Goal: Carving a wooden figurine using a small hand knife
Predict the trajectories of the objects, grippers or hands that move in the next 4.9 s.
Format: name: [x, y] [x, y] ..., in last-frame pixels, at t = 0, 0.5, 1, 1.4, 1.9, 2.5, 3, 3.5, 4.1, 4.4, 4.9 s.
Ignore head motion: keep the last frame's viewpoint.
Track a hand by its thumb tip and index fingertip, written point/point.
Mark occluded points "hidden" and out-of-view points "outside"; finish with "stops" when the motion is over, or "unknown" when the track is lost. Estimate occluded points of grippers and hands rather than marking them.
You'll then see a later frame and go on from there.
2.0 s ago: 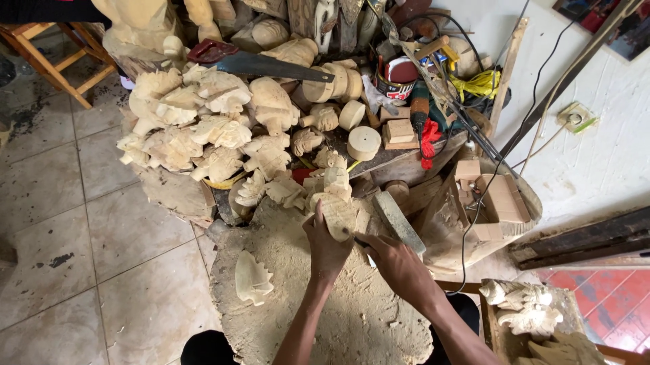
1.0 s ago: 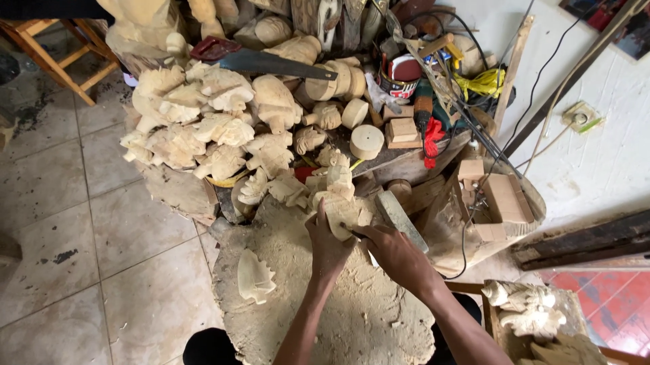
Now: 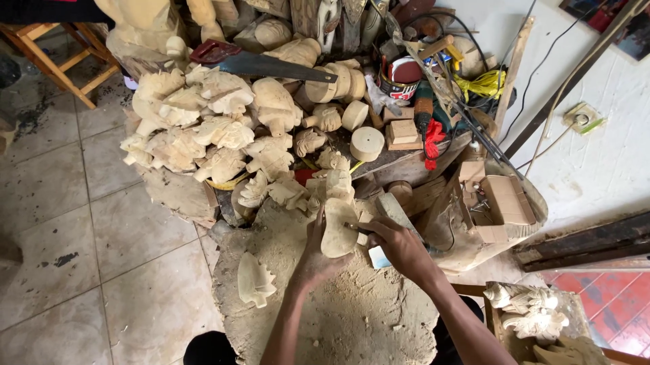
small black-handled carving knife: [364, 230] [366, 227] [371, 234] [371, 244] [368, 244] [367, 246] [366, 246] [361, 245] [364, 216] [359, 214] [360, 210]
left hand: [352, 259]/[320, 207] [350, 253]/[322, 203] [349, 255]/[321, 203] [353, 253]/[320, 200] [352, 251]/[323, 206] [359, 249]/[315, 204] [360, 248]/[317, 204] [363, 251]/[321, 203] [360, 264]/[328, 207] stops
right hand: [367, 238]/[361, 229] [373, 235]/[362, 228] [375, 239]/[366, 232] [373, 246]/[365, 242] [376, 251]/[366, 235] [372, 256]/[364, 239] [373, 252]/[361, 237] [366, 250]/[358, 238] [365, 224]/[360, 219] [360, 222]/[356, 218] [361, 220]/[356, 217]

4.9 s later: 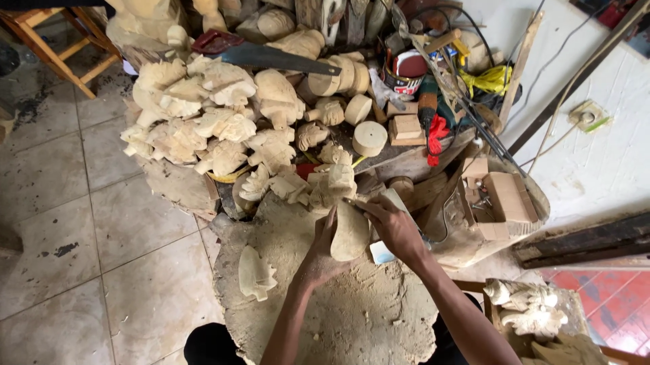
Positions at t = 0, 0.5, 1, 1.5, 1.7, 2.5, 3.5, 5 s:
small black-handled carving knife: [362, 208] [362, 214] [363, 216] [360, 232] [361, 218] [362, 220] [368, 243] [372, 240]
left hand: [358, 263]/[334, 204] [360, 261]/[333, 203] [361, 262]/[338, 202] [358, 260]/[334, 203] [361, 262]/[336, 204] [359, 261]/[336, 205] [350, 263]/[322, 206] [346, 263]/[321, 206]
right hand: [363, 218]/[358, 214] [362, 219]/[355, 215] [363, 220]/[355, 215] [364, 238]/[356, 234] [363, 227]/[357, 222] [365, 222]/[356, 217] [370, 248]/[361, 240] [370, 247]/[364, 236]

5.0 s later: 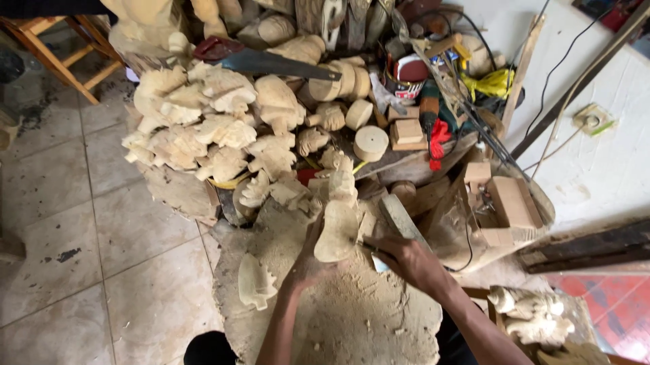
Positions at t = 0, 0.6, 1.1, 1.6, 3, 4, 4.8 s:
small black-handled carving knife: [373, 247] [371, 240] [375, 239] [380, 229] [378, 215] [382, 213] [383, 224]
left hand: [347, 270]/[321, 212] [345, 264]/[319, 212] [348, 247]/[323, 223] [342, 250]/[323, 225] [331, 253]/[322, 220] stops
right hand: [371, 255]/[365, 244] [371, 256]/[365, 246] [375, 249]/[364, 237] [380, 238]/[369, 228] [382, 226]/[373, 217] [381, 221]/[374, 214] [385, 234]/[378, 226]

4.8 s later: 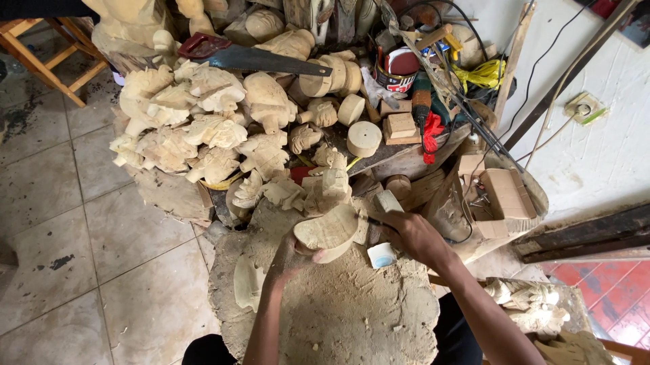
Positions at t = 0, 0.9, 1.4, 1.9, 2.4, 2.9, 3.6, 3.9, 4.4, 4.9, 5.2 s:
small black-handled carving knife: [377, 222] [372, 232] [370, 236] [368, 239] [368, 237] [375, 225] [365, 229] [369, 227] [367, 225] [364, 220] [366, 215]
left hand: [328, 254]/[317, 222] [337, 250]/[318, 223] [345, 245]/[319, 221] [347, 246]/[320, 224] [347, 246]/[324, 222] [342, 243]/[317, 218] [343, 246]/[316, 222] [344, 248]/[319, 223] stops
right hand: [379, 233]/[372, 225] [377, 241]/[368, 232] [374, 243]/[368, 233] [368, 244]/[360, 237] [369, 246]/[361, 237] [372, 233]/[368, 223] [368, 236]/[367, 231] [367, 236]/[368, 231] [371, 229]/[366, 220] [369, 221]/[362, 213] [366, 219]/[363, 211]

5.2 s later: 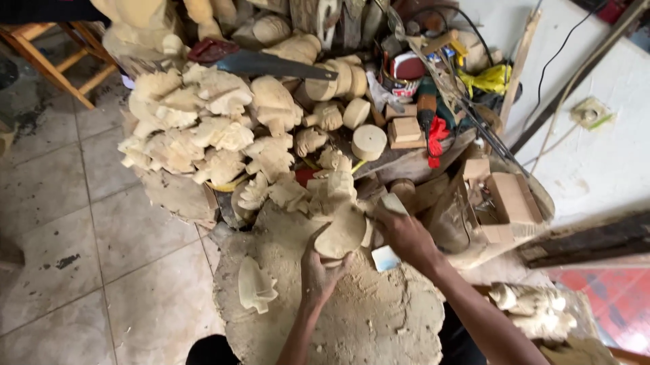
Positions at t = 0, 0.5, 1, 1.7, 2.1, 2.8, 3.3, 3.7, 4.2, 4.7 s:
small black-handled carving knife: [373, 219] [369, 221] [352, 239] [350, 242] [350, 248] [353, 245] [360, 242] [374, 230] [393, 220] [385, 237]
left hand: [353, 255]/[324, 226] [356, 254]/[328, 227] [363, 250]/[336, 226] [357, 247]/[331, 220] [358, 256]/[335, 227] [365, 252]/[337, 223] [362, 250]/[334, 223] [364, 244]/[337, 220] [380, 244]/[356, 228] [367, 252]/[344, 227]
right hand: [373, 222]/[370, 215] [367, 224]/[366, 218] [358, 243]/[355, 245] [352, 249]/[349, 248] [350, 253]/[347, 250] [356, 252]/[354, 252] [363, 245]/[360, 245] [374, 235]/[371, 225] [386, 229]/[385, 219] [380, 242]/[375, 236]

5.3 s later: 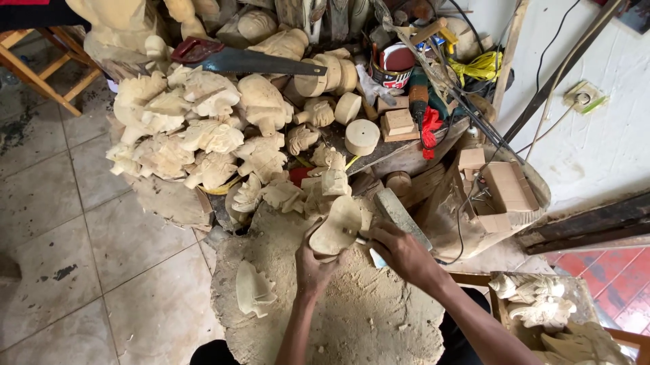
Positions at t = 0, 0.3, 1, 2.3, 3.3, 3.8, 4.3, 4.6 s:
small black-handled carving knife: [367, 239] [369, 236] [373, 227] [379, 235] [371, 252] [372, 245] [373, 219] [373, 218]
right hand: [365, 241]/[363, 240] [370, 239]/[366, 235] [374, 239]/[366, 224] [383, 245]/[375, 236] [375, 263]/[365, 253] [377, 254]/[367, 245] [377, 231]/[366, 217] [377, 229]/[366, 217]

